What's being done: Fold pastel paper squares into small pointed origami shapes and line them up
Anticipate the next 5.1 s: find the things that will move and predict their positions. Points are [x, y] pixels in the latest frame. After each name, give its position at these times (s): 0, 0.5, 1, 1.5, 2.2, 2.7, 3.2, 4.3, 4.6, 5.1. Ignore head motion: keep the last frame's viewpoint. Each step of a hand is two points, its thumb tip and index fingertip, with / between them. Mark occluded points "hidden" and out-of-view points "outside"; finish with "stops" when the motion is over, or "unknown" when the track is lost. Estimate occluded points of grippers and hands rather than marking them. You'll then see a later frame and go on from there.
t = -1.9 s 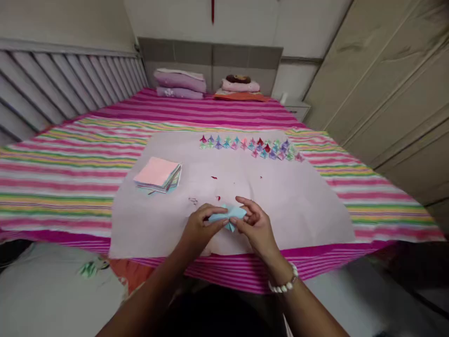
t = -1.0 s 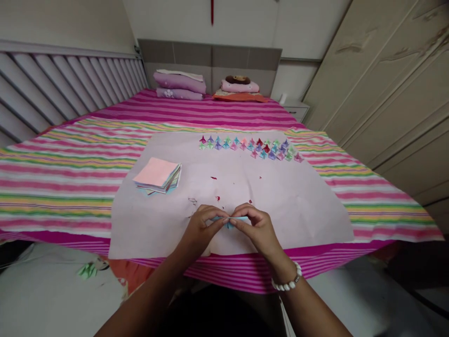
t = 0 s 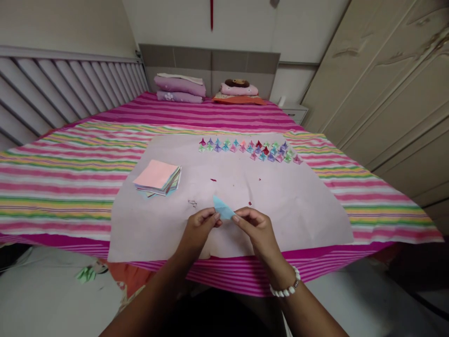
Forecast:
light blue origami paper: [224, 210] [232, 223] [231, 222] [230, 215] [234, 218] [228, 211] [228, 213] [222, 230] [222, 228] [226, 220]
left hand: [222, 214]/[222, 214] [225, 223]/[220, 225] [223, 222]/[221, 222] [224, 214]/[222, 207] [230, 224]/[230, 217] [226, 218]/[227, 216] [227, 215]/[222, 204] [225, 212]/[218, 225] [223, 208]/[218, 224] [223, 222]/[218, 214]
right hand: [234, 217]/[234, 216] [235, 213]/[233, 221] [232, 217]/[228, 217] [230, 213]/[229, 216] [237, 215]/[234, 211] [238, 209]/[230, 214] [225, 222]/[229, 224] [224, 221]/[228, 228] [227, 220]/[229, 230] [232, 216]/[233, 216]

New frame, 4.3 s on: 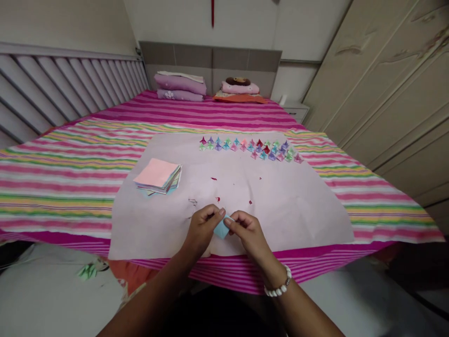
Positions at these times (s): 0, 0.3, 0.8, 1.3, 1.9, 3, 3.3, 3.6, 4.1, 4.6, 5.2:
light blue origami paper: [222, 228] [222, 226] [226, 218] [224, 219] [224, 221] [225, 218] [226, 217] [225, 218] [227, 220] [226, 222] [223, 216]
left hand: [226, 210]/[218, 223] [223, 206]/[218, 223] [224, 221]/[218, 212] [224, 221]/[221, 214] [222, 221]/[225, 216] [222, 221]/[224, 216] [222, 221]/[226, 217] [224, 223]/[225, 214] [223, 220]/[226, 219] [223, 219]/[218, 223] [226, 217]/[226, 216]
right hand: [225, 219]/[228, 227] [227, 218]/[229, 228] [233, 214]/[234, 214] [229, 219]/[231, 214] [228, 219]/[229, 217] [227, 221]/[230, 219] [229, 219]/[231, 213] [228, 221]/[230, 215] [227, 220]/[227, 219] [228, 218]/[230, 222] [231, 216]/[233, 217]

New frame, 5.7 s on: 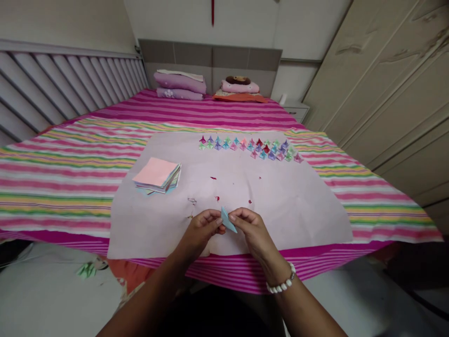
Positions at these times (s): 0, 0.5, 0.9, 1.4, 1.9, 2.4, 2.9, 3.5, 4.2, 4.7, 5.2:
left hand: [225, 220]/[223, 217] [225, 220]/[224, 218] [229, 221]/[225, 212] [222, 226]/[234, 220] [224, 217]/[228, 217] [226, 217]/[223, 205] [221, 210]/[222, 223] [227, 217]/[225, 221] [223, 218]/[218, 219] [226, 225]/[220, 220] [226, 224]/[221, 221]
right hand: [229, 215]/[229, 218] [225, 220]/[226, 220] [229, 220]/[225, 220] [232, 217]/[231, 215] [226, 218]/[226, 221] [220, 224]/[227, 231] [219, 225]/[225, 236] [225, 217]/[229, 230] [229, 221]/[232, 215] [228, 225]/[234, 220] [228, 223]/[229, 218]

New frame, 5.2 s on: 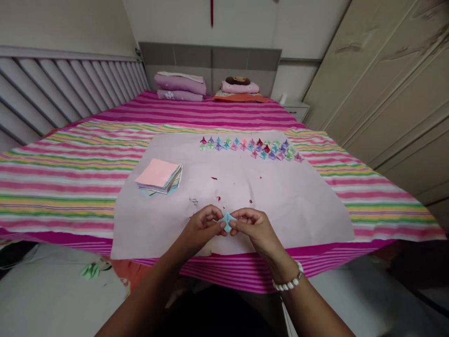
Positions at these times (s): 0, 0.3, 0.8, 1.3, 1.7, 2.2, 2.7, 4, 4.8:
light blue origami paper: [228, 221] [226, 217] [227, 219] [227, 217] [225, 213] [227, 214] [228, 213] [227, 220] [227, 210]
left hand: [228, 223]/[222, 220] [229, 219]/[224, 217] [226, 218]/[225, 217] [229, 220]/[224, 218] [230, 222]/[221, 207] [226, 212]/[224, 219] [229, 219]/[230, 210] [228, 224]/[222, 225] [228, 205]/[222, 213]
right hand: [229, 222]/[231, 217] [229, 219]/[229, 213] [230, 216]/[230, 214] [231, 216]/[230, 213] [228, 215]/[231, 208] [229, 213]/[235, 197] [232, 216]/[240, 205] [227, 218]/[230, 222] [230, 202]/[233, 215]

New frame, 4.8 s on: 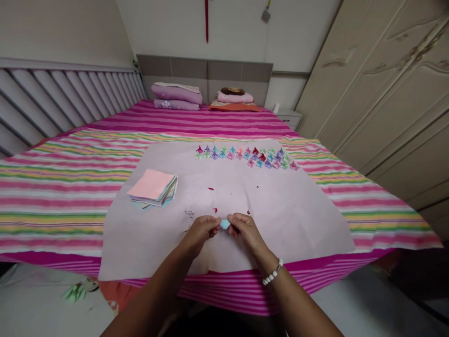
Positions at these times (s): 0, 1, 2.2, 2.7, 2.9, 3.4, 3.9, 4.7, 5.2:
light blue origami paper: [224, 224] [224, 202] stops
left hand: [225, 219]/[219, 227] [224, 195]/[221, 203] [224, 202]/[227, 202] [221, 202]/[222, 202] [219, 202]/[220, 201] [218, 204]/[225, 203] [221, 204]/[227, 204] stops
right hand: [227, 215]/[230, 229] [228, 202]/[227, 199] [228, 201]/[225, 201] [230, 202]/[228, 202] [231, 203]/[229, 201] [233, 204]/[228, 203] [233, 204]/[227, 203] [231, 206]/[225, 203] [233, 207]/[226, 208]

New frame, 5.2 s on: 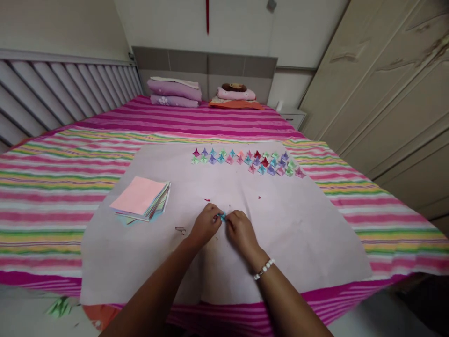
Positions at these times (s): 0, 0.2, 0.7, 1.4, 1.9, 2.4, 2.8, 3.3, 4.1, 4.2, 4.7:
light blue origami paper: [222, 216] [224, 210] [243, 171] [241, 168] stops
left hand: [219, 217]/[226, 214] [213, 207]/[213, 197] [206, 207]/[204, 197] [205, 208]/[202, 198] [204, 206]/[202, 197] [153, 198]/[155, 192] [153, 203]/[145, 195] [149, 211]/[145, 196] [143, 214]/[145, 199] [143, 214]/[145, 199] [150, 214]/[147, 200]
right hand: [231, 221]/[223, 223] [233, 216]/[226, 218] [249, 176]/[243, 176] [239, 175]/[238, 172] [215, 236]/[214, 225] [218, 231]/[215, 227] [220, 229]/[217, 226] stops

